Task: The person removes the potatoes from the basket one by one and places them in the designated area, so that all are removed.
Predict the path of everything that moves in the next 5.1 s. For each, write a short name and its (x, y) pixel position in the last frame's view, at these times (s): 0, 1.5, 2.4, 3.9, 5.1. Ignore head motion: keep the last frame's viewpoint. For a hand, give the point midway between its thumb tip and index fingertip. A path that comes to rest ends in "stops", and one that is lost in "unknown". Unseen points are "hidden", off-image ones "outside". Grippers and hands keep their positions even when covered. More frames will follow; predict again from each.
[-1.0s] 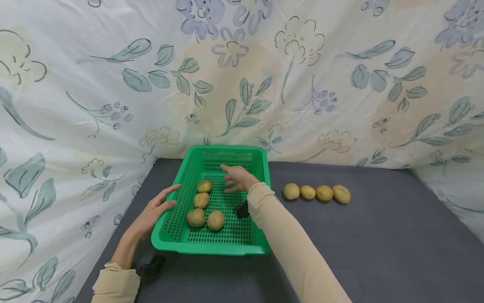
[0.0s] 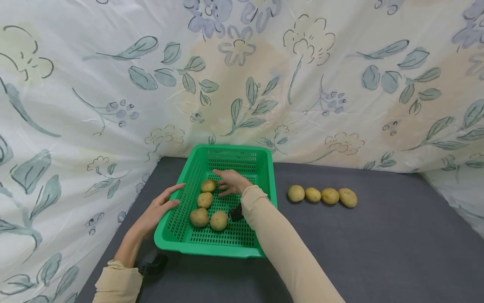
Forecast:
yellow-brown oval potato: (209, 186) (205, 186) (206, 186) (204, 167) (238, 151)
right hand: (217, 172) (206, 181) (207, 181) (205, 162) (240, 146)

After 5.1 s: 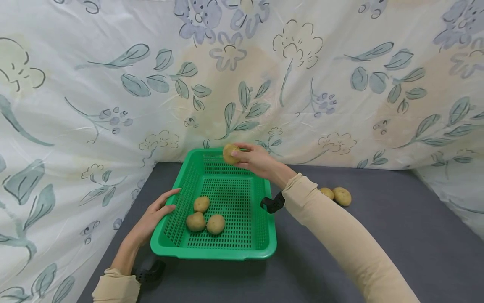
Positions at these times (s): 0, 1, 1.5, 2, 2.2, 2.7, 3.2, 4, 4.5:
yellow-brown oval potato: (231, 154) (273, 166) (286, 186) (291, 202) (292, 208) (293, 217) (292, 216) (295, 217) (298, 217)
right hand: (234, 149) (278, 161) (291, 181) (296, 196) (296, 202) (295, 212) (294, 212) (299, 209) (302, 207)

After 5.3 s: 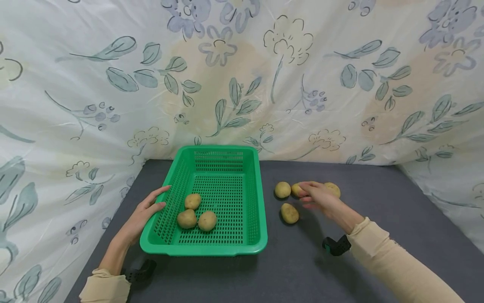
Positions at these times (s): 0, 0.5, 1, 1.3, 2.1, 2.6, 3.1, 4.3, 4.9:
right hand: (302, 184) (280, 156) (263, 150) (254, 150) (228, 157) (211, 162) (205, 167) (192, 183) (197, 194)

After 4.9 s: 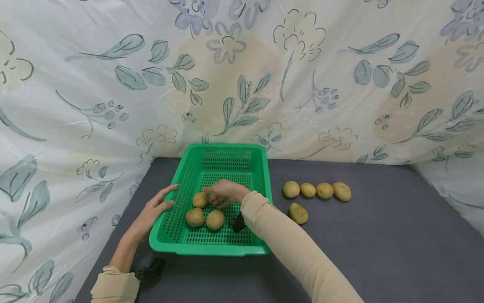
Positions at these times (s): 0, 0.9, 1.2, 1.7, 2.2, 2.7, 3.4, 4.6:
round pale potato: (215, 220) (215, 220) (214, 221) (214, 221) (215, 219) (221, 201) (234, 180) (284, 167)
right hand: (204, 193) (208, 219) (209, 222) (209, 223) (210, 220) (217, 203) (232, 180) (283, 164)

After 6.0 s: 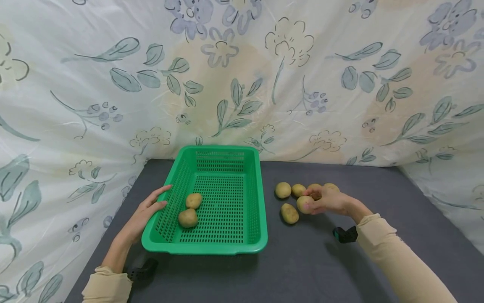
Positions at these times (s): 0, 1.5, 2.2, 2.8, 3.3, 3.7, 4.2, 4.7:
round pale potato: (306, 205) (306, 215) stops
right hand: (305, 201) (303, 213) (306, 205) (314, 188) (312, 182) (306, 174) (295, 162) (285, 156)

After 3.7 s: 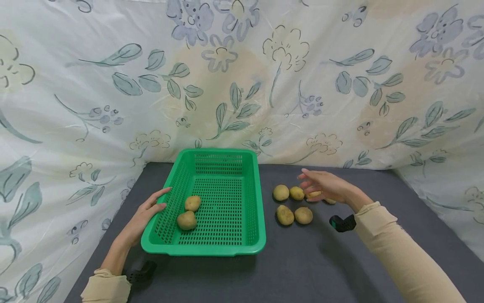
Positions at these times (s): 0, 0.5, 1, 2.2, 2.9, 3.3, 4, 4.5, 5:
right hand: (303, 175) (293, 164) (282, 157) (251, 155) (235, 160) (225, 163) (214, 168) (206, 169) (204, 170)

